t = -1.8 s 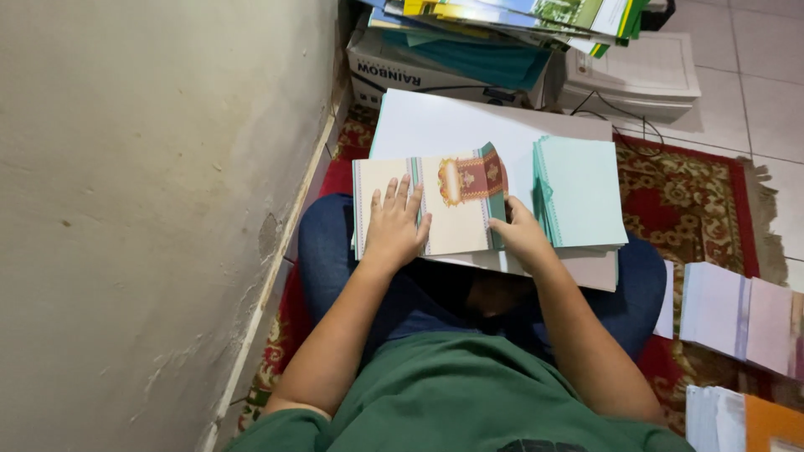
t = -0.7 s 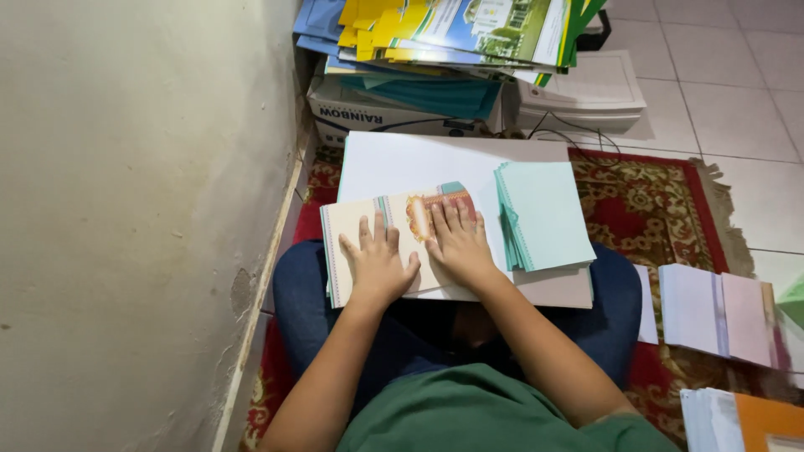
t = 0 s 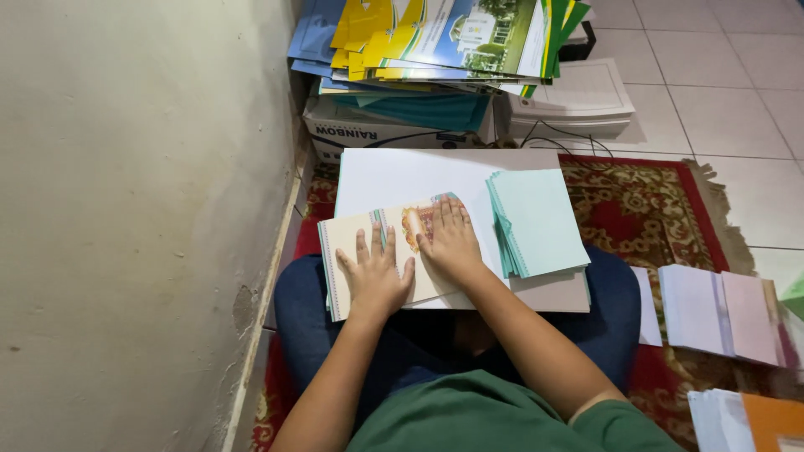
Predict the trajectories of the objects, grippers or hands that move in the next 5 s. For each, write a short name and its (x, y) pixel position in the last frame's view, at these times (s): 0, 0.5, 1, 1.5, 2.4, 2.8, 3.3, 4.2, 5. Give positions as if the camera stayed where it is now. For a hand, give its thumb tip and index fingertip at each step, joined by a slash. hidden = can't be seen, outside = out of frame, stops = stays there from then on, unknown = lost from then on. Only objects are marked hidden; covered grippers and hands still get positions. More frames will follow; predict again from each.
left hand: (413, 260)/(392, 230) (414, 261)/(392, 230) (414, 259)/(392, 230) (412, 260)/(391, 233) (413, 259)/(391, 232) (409, 235)/(388, 211) (420, 263)/(397, 233) (415, 238)/(390, 215) (411, 239)/(386, 213)
right hand: (417, 236)/(436, 205) (417, 242)/(437, 210) (428, 261)/(445, 225) (421, 236)/(438, 206) (432, 251)/(441, 217) (433, 252)/(441, 218) (430, 250)/(441, 218) (429, 260)/(443, 224) (424, 245)/(440, 213)

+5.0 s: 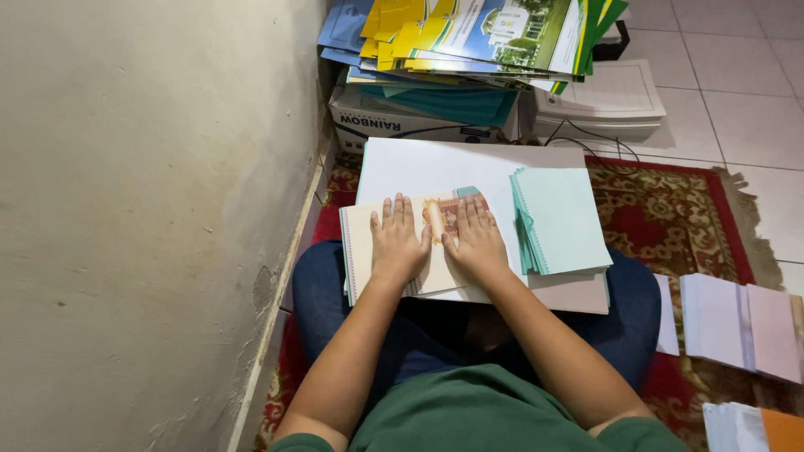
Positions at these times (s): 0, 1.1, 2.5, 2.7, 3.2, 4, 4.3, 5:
left hand: (430, 227)/(407, 201) (430, 227)/(407, 201) (428, 228)/(406, 202) (430, 228)/(407, 202) (429, 228)/(407, 202) (439, 240)/(435, 214) (440, 234)/(429, 210) (443, 249)/(429, 218)

